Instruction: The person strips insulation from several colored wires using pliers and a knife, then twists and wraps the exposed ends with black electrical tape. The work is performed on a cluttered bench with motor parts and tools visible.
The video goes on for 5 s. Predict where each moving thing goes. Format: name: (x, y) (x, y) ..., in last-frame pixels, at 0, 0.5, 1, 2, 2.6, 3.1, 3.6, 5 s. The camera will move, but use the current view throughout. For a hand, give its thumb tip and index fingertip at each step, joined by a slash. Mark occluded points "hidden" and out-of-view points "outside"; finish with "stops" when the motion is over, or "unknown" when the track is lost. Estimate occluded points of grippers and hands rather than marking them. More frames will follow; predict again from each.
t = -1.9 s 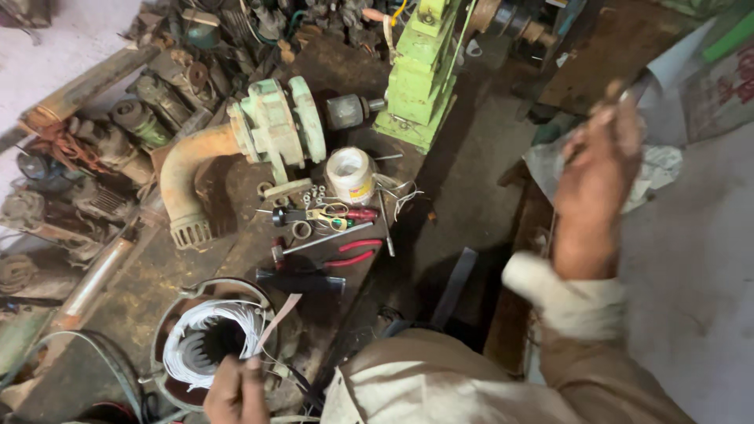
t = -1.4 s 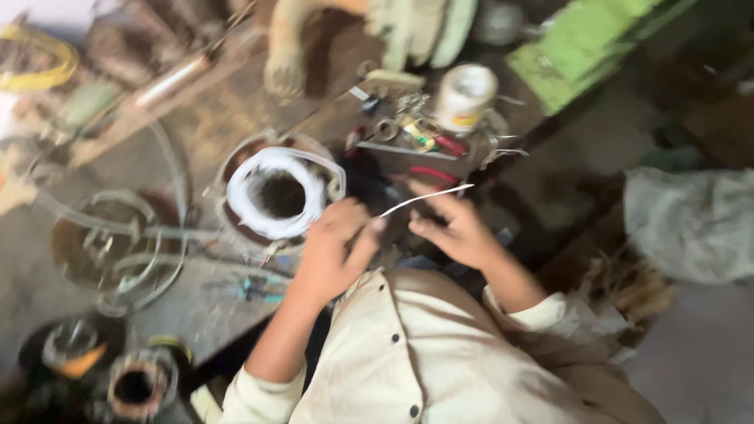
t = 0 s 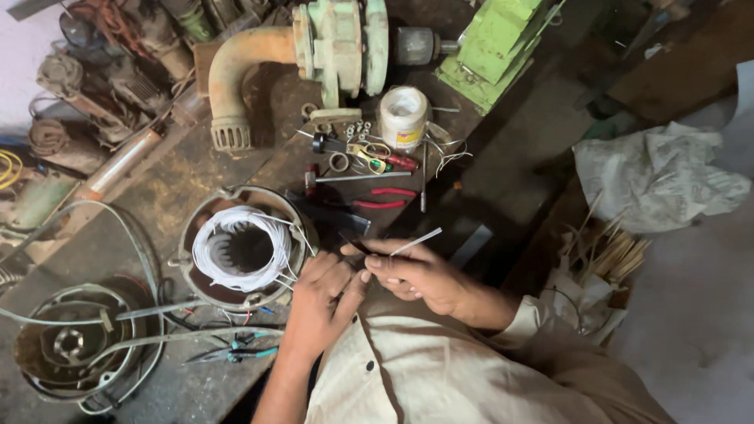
flat black knife blade: (357, 246) (347, 246) (335, 245) (371, 264) (355, 255) (338, 246) hidden (446, 201)
white winding lead wire: (403, 249) (363, 237) (365, 229) (391, 248) (364, 248) (377, 244) (357, 252) (398, 230)
left hand: (363, 282)/(351, 285) (332, 266)/(318, 281) (347, 260)/(329, 267) (357, 284)/(348, 285) (344, 276)/(329, 284) (340, 284)/(345, 276) (337, 279)/(315, 292) (364, 252)/(364, 236)
right hand: (376, 262)/(351, 252) (468, 214)/(453, 205) (373, 262)/(348, 243) (407, 273)/(389, 258) (384, 259)/(366, 223) (362, 255)/(340, 237) (469, 164)/(467, 166) (414, 224)/(395, 213)

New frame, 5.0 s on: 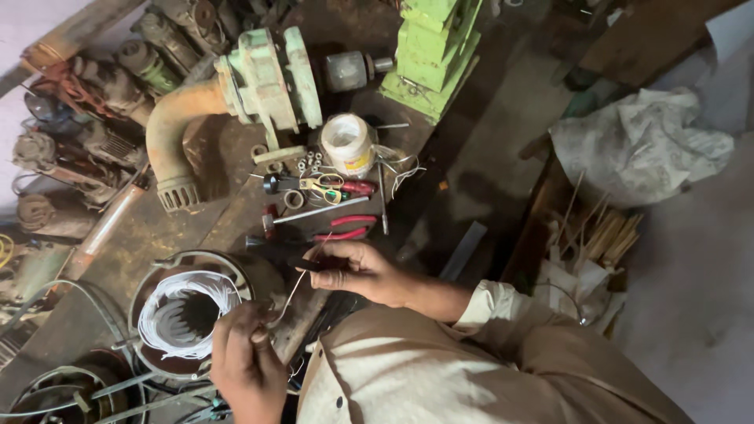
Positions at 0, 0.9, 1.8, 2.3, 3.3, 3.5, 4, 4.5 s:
flat black knife blade: (318, 265) hidden (411, 84) (360, 133) (263, 224) stops
white winding lead wire: (293, 291) (318, 249) (333, 259) (289, 315) (288, 290) (210, 360) stops
grey cable with colored wires: (165, 403) (165, 403) (165, 403) (165, 403) (263, 336) (253, 340) (209, 330) (204, 307)
left hand: (265, 319)/(262, 303) (289, 300)/(284, 297) (299, 307)/(294, 306) (301, 349)/(289, 353) (292, 358)/(267, 361) (271, 365)/(266, 364) (194, 404)/(145, 405) (241, 346)/(228, 341)
right hand: (317, 277)/(302, 265) (379, 156)/(365, 156) (418, 118)/(400, 105) (352, 210)/(344, 204) (312, 229)/(303, 226) (307, 315)/(283, 315) (259, 336)/(245, 343) (248, 319)/(250, 311)

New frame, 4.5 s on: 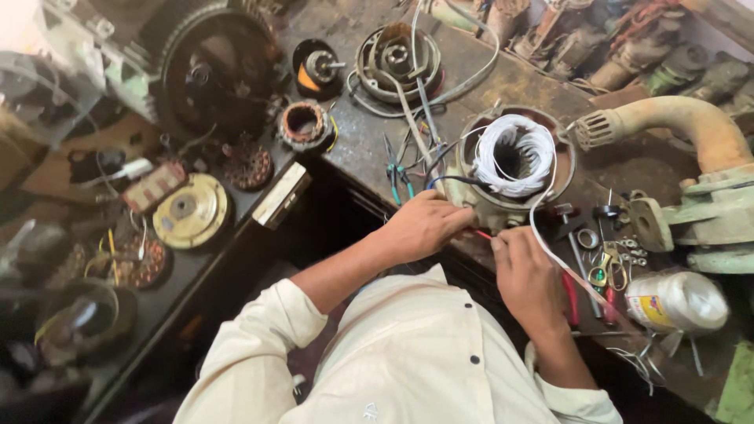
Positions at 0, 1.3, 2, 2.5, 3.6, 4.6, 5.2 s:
white winding lead wire: (554, 257) (444, 230) (441, 228) (440, 227) (444, 227) stops
grey cable with colored wires: (434, 177) (403, 162) (399, 169) (401, 173) (403, 175) stops
left hand: (462, 240)/(465, 228) (432, 225)/(431, 223) (429, 232)/(435, 228) (427, 238)/(430, 235) (434, 240)/(433, 237) (434, 240)/(437, 235) (435, 239)/(440, 233)
right hand: (493, 245)/(497, 244) (433, 259)/(435, 249) (425, 262)/(430, 259) (451, 236)/(454, 236) (450, 256)/(451, 260) (431, 266)/(427, 270) (429, 265)/(415, 274)

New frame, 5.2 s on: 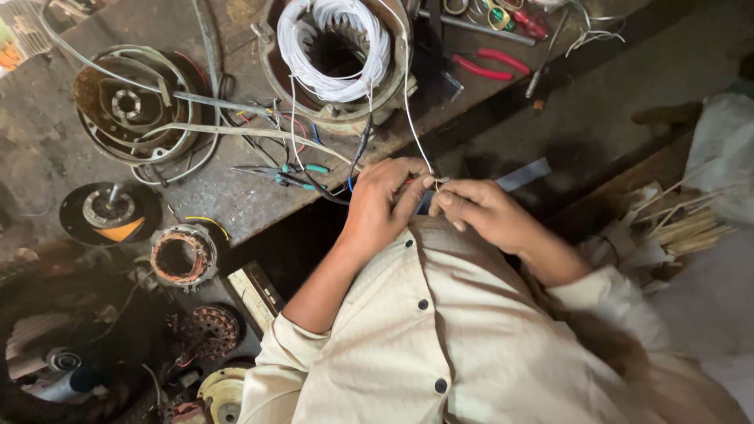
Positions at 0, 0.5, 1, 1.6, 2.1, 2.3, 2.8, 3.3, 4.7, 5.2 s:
white winding lead wire: (428, 164) (423, 163) (421, 161) (418, 159) (410, 167) (405, 165) (419, 151) (419, 148) (419, 156) (418, 156)
grey cable with colored wires: (337, 155) (336, 159) (335, 157) (330, 155) (341, 163) (339, 159) (335, 146) stops
right hand: (442, 200)/(439, 216) (437, 191)/(447, 182) (442, 199)/(436, 200) (452, 201)/(455, 182) (458, 196)/(455, 195) (474, 180)/(471, 181) (439, 180)/(438, 165) (428, 166)/(429, 166) (436, 160)/(435, 159) (435, 177)/(438, 179)

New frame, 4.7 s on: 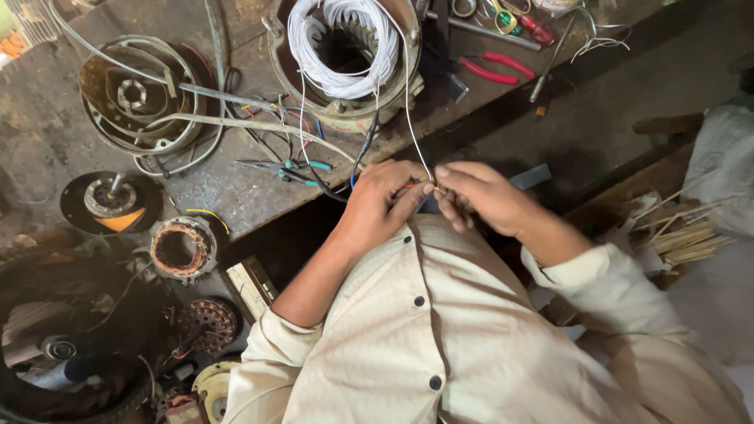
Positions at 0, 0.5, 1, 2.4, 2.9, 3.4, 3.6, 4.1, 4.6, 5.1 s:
red-handled pliers: (491, 66) (491, 66) (491, 66) (491, 66) (491, 66) (491, 66) (491, 66) (491, 66) (483, 63) (561, 108)
teal-handled needle-nose pliers: (287, 170) (287, 170) (287, 170) (287, 170) (287, 170) (287, 170) (287, 170) (287, 170) (287, 170) (264, 173)
white winding lead wire: (425, 168) (425, 168) (429, 167) (412, 170) (405, 162) (373, 132) (381, 136) (397, 173) (397, 158) (397, 158)
grey cable with colored wires: (341, 152) (340, 154) (342, 151) (328, 151) (325, 150) (314, 138) (318, 142) (337, 170) stops
left hand: (428, 187)/(426, 182) (427, 189)/(424, 184) (430, 188)/(426, 181) (424, 193)/(420, 184) (424, 180)/(415, 180) (419, 130)/(411, 139) (429, 133)/(420, 138) (438, 177)/(424, 172) (392, 203)/(385, 205) (299, 167)/(269, 181)
right hand: (441, 173)/(440, 171) (440, 190)/(442, 191) (440, 197)/(451, 185) (441, 196)/(443, 188) (436, 183)/(439, 187) (436, 133)/(433, 149) (439, 138)/(438, 149) (467, 115)/(475, 95) (484, 77)/(493, 65) (546, 107)/(538, 100)

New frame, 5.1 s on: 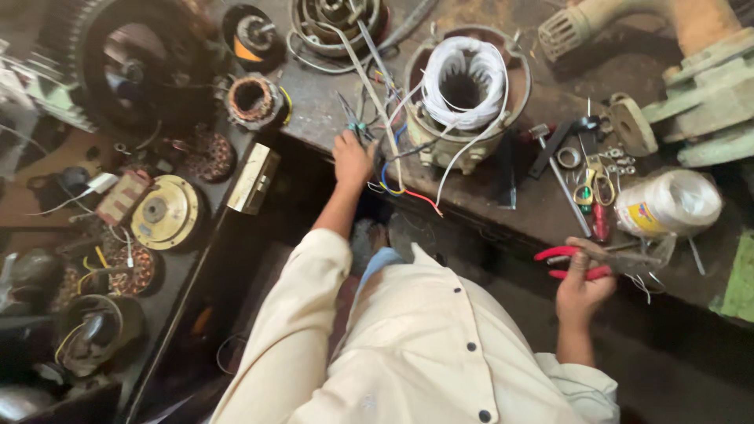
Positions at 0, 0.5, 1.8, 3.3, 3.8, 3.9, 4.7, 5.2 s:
red-handled pliers: (589, 261) (561, 221) (475, 279) (477, 286) (478, 272) (482, 288) (475, 271) (495, 293)
teal-handled needle-nose pliers: (356, 124) (346, 138) (386, 254) (401, 253) stops
white winding lead wire: (439, 196) (439, 196) (439, 196) (471, 219) stops
grey cable with colored wires: (396, 165) (396, 165) (396, 165) (416, 186) stops
left hand: (379, 141)/(353, 132) (369, 145)/(352, 138) (383, 269)/(373, 259) (403, 264)/(387, 260) stops
right hand: (578, 250)/(578, 243) (541, 217)/(544, 213) (471, 296)/(480, 284) (470, 306)/(480, 271) (474, 300)/(486, 272) (477, 298)/(486, 278) (475, 291)/(490, 280) (495, 307)/(494, 296)

